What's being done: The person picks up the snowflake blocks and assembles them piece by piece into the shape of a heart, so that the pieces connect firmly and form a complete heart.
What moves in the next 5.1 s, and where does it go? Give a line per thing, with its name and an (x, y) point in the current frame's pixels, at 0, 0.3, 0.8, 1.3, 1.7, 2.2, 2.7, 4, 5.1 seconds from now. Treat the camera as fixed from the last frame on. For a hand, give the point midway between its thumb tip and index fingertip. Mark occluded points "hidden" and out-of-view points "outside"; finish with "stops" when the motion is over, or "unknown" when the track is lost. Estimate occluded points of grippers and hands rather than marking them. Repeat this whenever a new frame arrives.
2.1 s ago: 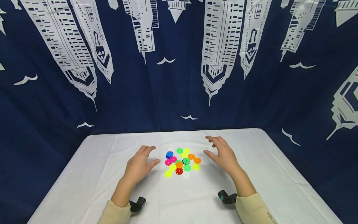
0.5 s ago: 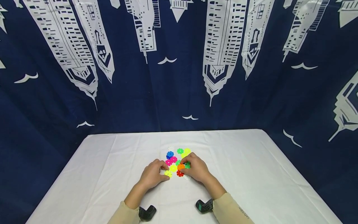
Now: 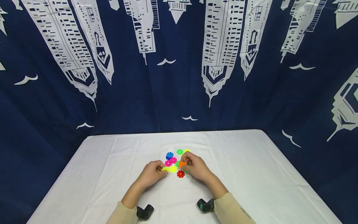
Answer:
yellow snowflake block: (165, 169) (163, 161) (177, 144) (178, 145) (183, 148) (184, 148) (185, 149) (187, 148) (190, 143)
orange snowflake block: (182, 164) (187, 154) (195, 142) (194, 142) (193, 145) (191, 146) (189, 148) (192, 146) (197, 141)
left hand: (170, 172) (171, 164) (183, 145) (183, 144) (187, 145) (187, 145) (188, 146) (189, 145) (182, 145)
right hand: (185, 164) (190, 154) (197, 142) (197, 142) (195, 143) (194, 145) (194, 148) (196, 145) (193, 141)

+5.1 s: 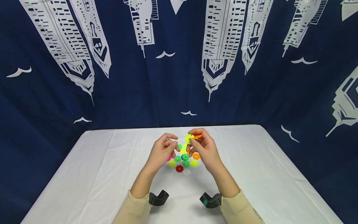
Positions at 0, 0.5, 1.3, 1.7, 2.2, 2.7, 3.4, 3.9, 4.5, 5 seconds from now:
yellow snowflake block: (190, 139) (190, 139) (189, 137) (190, 138) (191, 139) (187, 143) (184, 146) (184, 147) (185, 150) (186, 152)
orange snowflake block: (197, 137) (197, 137) (197, 135) (198, 135) (197, 135) (193, 138) (190, 141) stops
pink snowflake block: (168, 159) (168, 159) (167, 158) (166, 155) (164, 140) (170, 138) (176, 142) (177, 142) (180, 147) (183, 148)
left hand: (181, 141) (171, 149) (171, 159) (168, 155) (167, 138) (174, 136) (182, 141) (182, 143) (184, 147) (186, 150)
right hand: (193, 137) (194, 137) (193, 135) (195, 136) (195, 137) (191, 140) (188, 144) (187, 144) (189, 148) (189, 149)

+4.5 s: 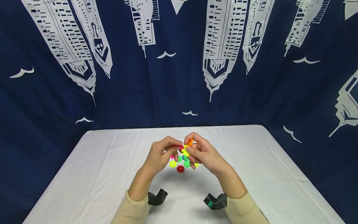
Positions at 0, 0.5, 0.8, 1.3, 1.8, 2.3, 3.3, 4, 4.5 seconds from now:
yellow snowflake block: (186, 151) (187, 152) (187, 151) (186, 146) (184, 144) (182, 145) (180, 143) (181, 139) (176, 142)
orange snowflake block: (191, 142) (192, 142) (191, 142) (192, 138) (191, 138) (191, 139) (188, 139) (187, 136) (181, 139)
pink snowflake block: (181, 147) (183, 149) (183, 148) (178, 142) (177, 138) (178, 137) (176, 136) (174, 137) (169, 141)
left hand: (185, 147) (186, 150) (186, 148) (184, 140) (186, 141) (185, 138) (183, 136) (186, 138) (185, 140)
right hand: (189, 148) (190, 149) (189, 147) (191, 143) (191, 139) (193, 139) (192, 137) (190, 143) (186, 147)

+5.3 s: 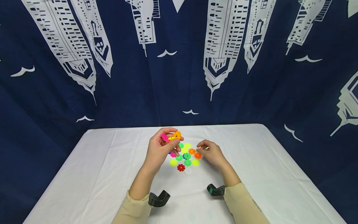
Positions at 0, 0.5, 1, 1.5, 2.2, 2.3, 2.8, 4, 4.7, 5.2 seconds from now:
yellow snowflake block: (171, 139) (172, 139) (171, 138) (173, 141) (176, 144) stops
orange snowflake block: (177, 136) (178, 136) (176, 135) (179, 138) (182, 142) stops
pink snowflake block: (165, 138) (165, 138) (164, 138) (168, 140) (171, 142) stops
orange snowflake block: (198, 156) (198, 156) (200, 155) (198, 141) (195, 138) (194, 139) (192, 140) (187, 143) (186, 143) (189, 140)
left hand: (182, 136) (183, 136) (182, 136) (186, 139) (189, 142) (190, 143) (190, 145) (190, 148) (189, 148) (190, 144)
right hand: (201, 149) (201, 154) (202, 154) (202, 139) (199, 137) (198, 137) (195, 138) (192, 140) (192, 141) (195, 138)

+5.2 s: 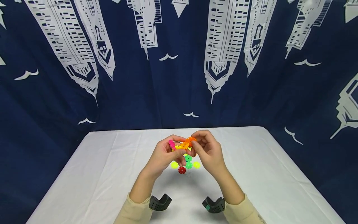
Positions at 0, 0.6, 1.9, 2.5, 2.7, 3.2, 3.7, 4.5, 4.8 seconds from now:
yellow snowflake block: (178, 147) (183, 157) (179, 153) (178, 154) (178, 154) (179, 155) (185, 157) (190, 160) (189, 159)
orange snowflake block: (185, 145) (188, 150) hidden (177, 149) (177, 148) (177, 148) (182, 150) (185, 152) (185, 152)
pink snowflake block: (172, 144) (174, 152) hidden hidden (171, 155) (171, 155) (176, 157) (184, 163) (182, 162)
orange snowflake block: (191, 141) (188, 144) (179, 137) (178, 139) (177, 138) (178, 140) (180, 142) stops
green snowflake block: (189, 159) (189, 159) (188, 158) (189, 158) (189, 155) (195, 142) (194, 139) (191, 143) (191, 142)
left hand: (191, 146) (191, 144) (183, 139) (182, 138) (183, 136) (182, 136) (183, 139) (186, 143) (187, 143)
right hand: (196, 140) (194, 141) (192, 159) (193, 159) (193, 156) (198, 142) (198, 140) (194, 143) (194, 143)

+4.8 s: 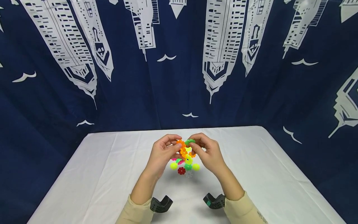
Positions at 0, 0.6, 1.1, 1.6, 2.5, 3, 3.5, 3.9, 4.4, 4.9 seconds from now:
yellow snowflake block: (188, 160) (186, 163) (184, 164) (183, 164) (183, 163) (185, 164) (185, 164) (183, 160) (184, 158) (180, 156)
orange snowflake block: (184, 152) (183, 155) (181, 154) (181, 154) (180, 153) (181, 156) (181, 157) (179, 156) (179, 155) (176, 154)
pink snowflake block: (181, 162) (178, 167) (175, 167) (174, 166) (175, 165) (177, 166) (178, 168) (176, 163) (176, 162) (172, 160)
orange snowflake block: (181, 144) (180, 145) (181, 147) (182, 147) (180, 145) (177, 147) (176, 148) (173, 146) stops
green snowflake block: (190, 142) (189, 143) (189, 144) (186, 146) (186, 144) (186, 146) (186, 147) (181, 143) stops
right hand: (193, 143) (192, 145) (192, 144) (191, 145) (192, 144) (191, 146) (191, 146) (195, 143) (198, 161) (200, 168)

